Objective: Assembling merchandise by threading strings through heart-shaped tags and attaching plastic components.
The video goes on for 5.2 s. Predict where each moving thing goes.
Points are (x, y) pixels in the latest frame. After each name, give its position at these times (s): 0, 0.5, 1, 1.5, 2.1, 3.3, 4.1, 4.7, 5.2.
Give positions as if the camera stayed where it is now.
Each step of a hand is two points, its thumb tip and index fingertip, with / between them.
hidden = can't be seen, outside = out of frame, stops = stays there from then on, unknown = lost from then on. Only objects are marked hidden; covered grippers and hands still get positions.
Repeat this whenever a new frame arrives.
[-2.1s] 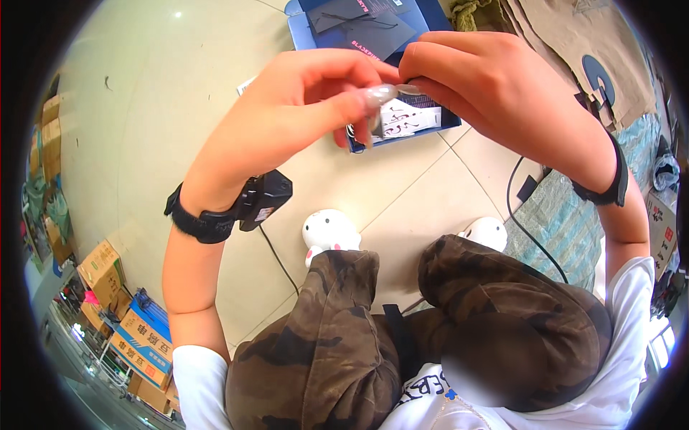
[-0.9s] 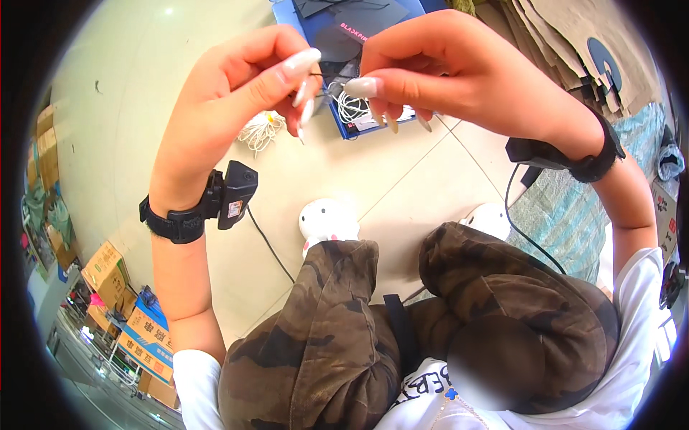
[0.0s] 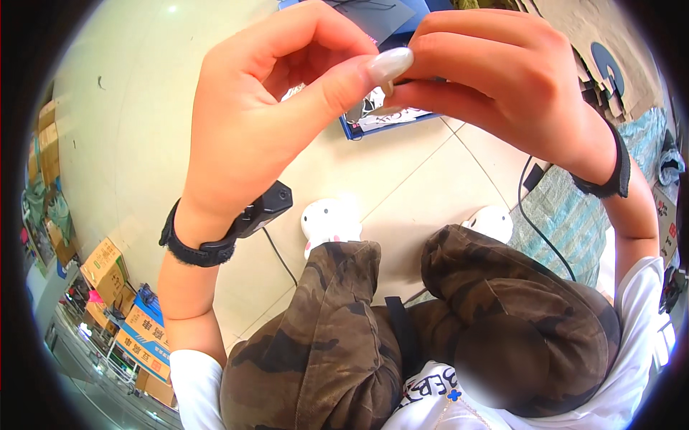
black heart-shaped hang tag: hidden hidden (381, 86) hidden hidden hidden hidden hidden (360, 80)
black braided string: hidden hidden (370, 32) (302, 53) (342, 126) (400, 108) (393, 78) (388, 59) (384, 71)
left hand: (361, 61)/(353, 72) (295, 35)/(301, 25) outside/(353, 25) (337, 79)/(363, 105) (374, 151)/(373, 155) (396, 142)/(377, 159) (370, 135)/(375, 135) (346, 73)/(359, 104) (346, 100)/(344, 119)
right hand: (402, 99)/(422, 68) (392, 75)/(385, 31) (382, 34)/(362, 31) outside/(371, 38) (457, 166)/(432, 83) (437, 86)/(413, 86) (399, 113)/(414, 97) (411, 39)/(405, 89) (420, 56)/(413, 67)

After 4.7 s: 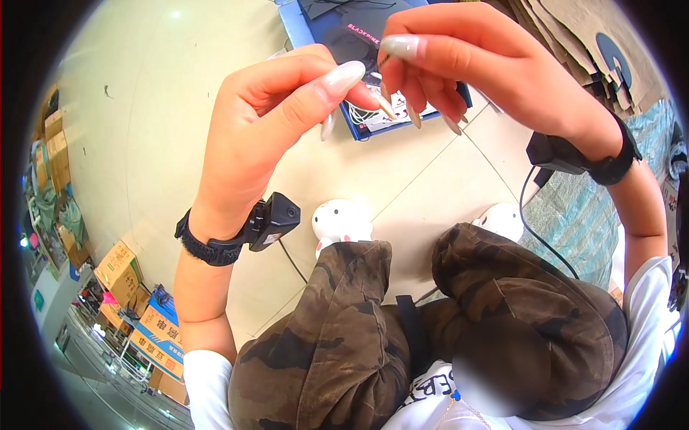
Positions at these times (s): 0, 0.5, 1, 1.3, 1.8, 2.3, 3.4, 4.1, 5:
black heart-shaped hang tag: hidden (356, 86) (356, 115) hidden hidden hidden hidden hidden (375, 101)
black braided string: (382, 62) (379, 76) (297, 138) (351, 162) (371, 117) (415, 70) (421, 110) (383, 140) (431, 151)
left hand: (341, 80)/(358, 108) (343, 106)/(345, 123) (322, 175)/(319, 180) (345, 180)/(332, 161) (340, 157)/(337, 126) (327, 151)/(332, 144) (339, 156)/(345, 161) (338, 170)/(333, 170) (330, 175)/(346, 151)
right hand: (403, 41)/(402, 92) (411, 59)/(407, 71) outside/(456, 2) (400, 173)/(387, 117) (379, 126)/(372, 87) (407, 102)/(392, 100) (414, 131)/(410, 119) (418, 134)/(400, 118) (436, 138)/(406, 140)

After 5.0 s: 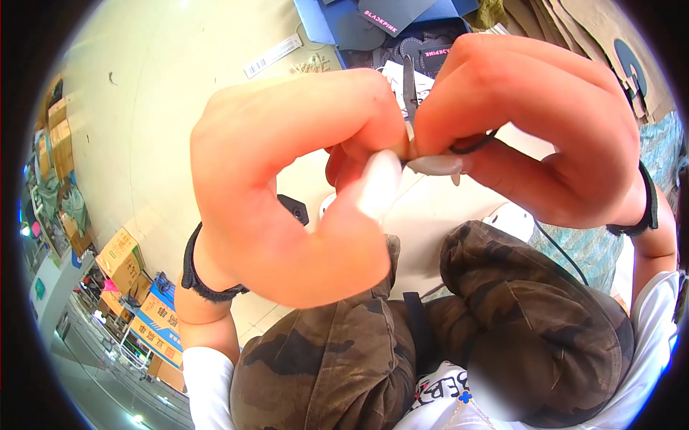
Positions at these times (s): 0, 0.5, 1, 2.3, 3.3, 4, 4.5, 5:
black heart-shaped hang tag: (409, 86) (407, 93) (420, 88) (501, 62) hidden (424, 111) (408, 116) (390, 123)
black braided string: (468, 146) (472, 156) (472, 161) (477, 135) hidden (426, 46) (442, 28) (430, 78)
left hand: (355, 166)/(374, 139) (365, 180)/(374, 155) (375, 183)/(370, 155) (321, 130)/(342, 113) (189, 28)/(218, 33) (426, 110)/(432, 97) (419, 79)/(416, 105) (412, 108)/(425, 116)
right hand: (470, 132)/(442, 132) (474, 149)/(451, 141) (466, 150)/(447, 139) (528, 123)/(499, 87) outside outside/(433, 10) (454, 53)/(440, 39) (467, 75)/(422, 55)

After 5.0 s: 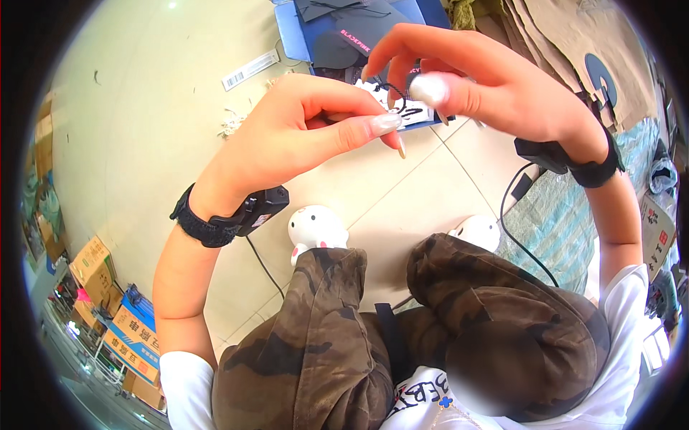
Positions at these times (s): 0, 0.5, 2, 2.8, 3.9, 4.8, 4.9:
black heart-shaped hang tag: (356, 138) (337, 145) hidden hidden hidden hidden hidden
black braided string: (394, 97) (408, 61) (392, 49) (350, 59) (373, 97) stops
left hand: (376, 124)/(389, 132) (371, 94)/(379, 109) (379, 83)/(388, 79) (357, 70)/(368, 71) (373, 101)/(371, 98) (357, 84)/(365, 84) (361, 86)/(365, 87)
right hand: (424, 94)/(389, 75) (412, 74)/(410, 88) (397, 53)/(407, 84) (400, 64)/(385, 76) (413, 115)/(408, 103) (397, 119)/(398, 106) (399, 128)/(395, 107)

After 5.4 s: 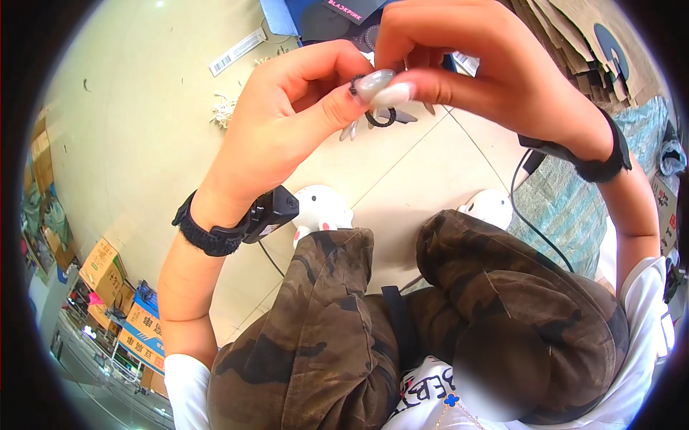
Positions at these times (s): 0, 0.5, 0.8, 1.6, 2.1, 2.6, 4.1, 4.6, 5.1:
black heart-shaped hang tag: (396, 115) (378, 99) (369, 103) (371, 120) (368, 116) (370, 105) (295, 92) (299, 93) (303, 95)
black braided string: (378, 113) (354, 71) (322, 67) (335, 83) (336, 85) (346, 87) (319, 67) (341, 71) (359, 68)
left hand: (374, 89)/(373, 83) (329, 51)/(347, 50) (307, 58)/(329, 53) (321, 61)/(335, 74) (327, 72)/(322, 94) (342, 66)/(349, 80) (342, 74)/(331, 77) (349, 83)/(335, 90) (342, 69)/(340, 60)
right hand: (401, 99)/(398, 74) (395, 56)/(396, 22) (391, 64)/(389, 24) (387, 68)/(383, 37) (380, 79)/(376, 50) (395, 87)/(394, 65) (382, 98)/(376, 95) (391, 90)/(389, 77) (393, 53)/(368, 83)

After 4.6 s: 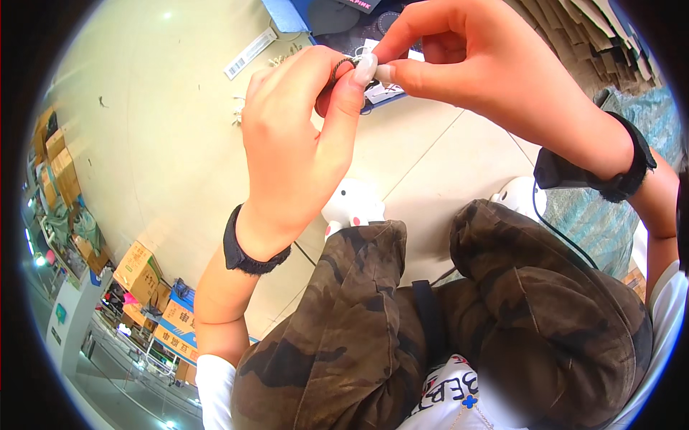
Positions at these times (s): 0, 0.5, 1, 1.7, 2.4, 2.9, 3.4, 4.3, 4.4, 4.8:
black heart-shaped hang tag: (304, 96) (308, 97) (313, 98) (314, 102) (327, 109) (369, 121) (368, 125) (393, 140) (394, 140) (395, 147)
black braided string: (347, 67) (365, 62) (370, 91) (378, 93) (390, 101) (393, 111) (392, 109) (396, 123) (400, 120) (389, 113)
left hand: (358, 77)/(345, 87) (346, 65)/(344, 55) (356, 72)/(353, 81) (355, 79)/(358, 71) (372, 86)/(373, 86) (365, 82)/(376, 86) (379, 95)/(387, 98) unknown
right hand: (399, 82)/(399, 68) (397, 41)/(378, 75) (389, 93)/(372, 101) (395, 102)/(381, 109) (399, 85)/(394, 120) (394, 89)/(388, 126) (397, 77)/(393, 111) (395, 113)/(393, 120) (396, 105)/(393, 121) (403, 84)/(393, 105)

